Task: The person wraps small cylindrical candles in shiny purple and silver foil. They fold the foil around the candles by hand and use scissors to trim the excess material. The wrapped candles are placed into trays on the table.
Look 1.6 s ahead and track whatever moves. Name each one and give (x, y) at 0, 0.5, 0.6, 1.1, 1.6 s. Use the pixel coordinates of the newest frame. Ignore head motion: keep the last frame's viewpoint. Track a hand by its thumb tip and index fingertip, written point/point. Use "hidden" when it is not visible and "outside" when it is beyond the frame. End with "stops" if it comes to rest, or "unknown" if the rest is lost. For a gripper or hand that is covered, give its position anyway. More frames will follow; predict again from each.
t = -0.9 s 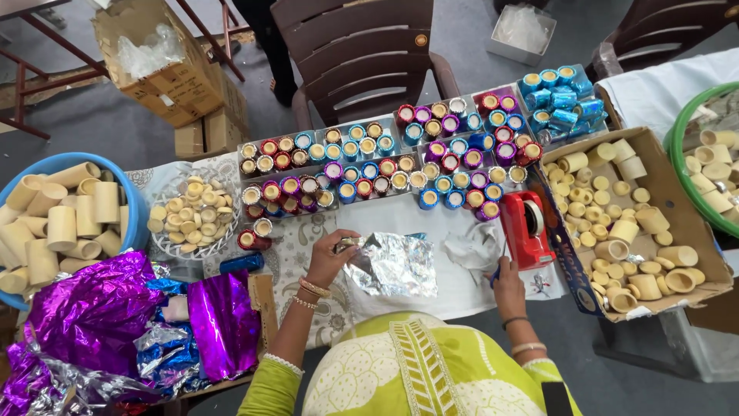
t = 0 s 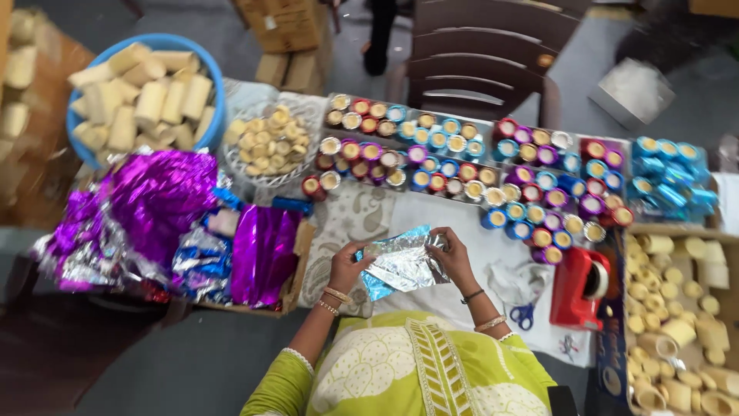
light blue foil sheet: (387, 263) (341, 294) (340, 296) (355, 288) (355, 288)
silver foil sheet: (406, 266) (345, 238) (338, 240) (328, 229) (342, 219)
left hand: (374, 259)/(372, 246) (314, 306)/(319, 298) (311, 308)/(318, 300) (339, 272)/(350, 249) (339, 262)/(350, 230)
right hand: (427, 247)/(431, 234) (367, 220)/(355, 212) (358, 218)/(348, 209) (342, 220)/(339, 199) (330, 186)/(329, 161)

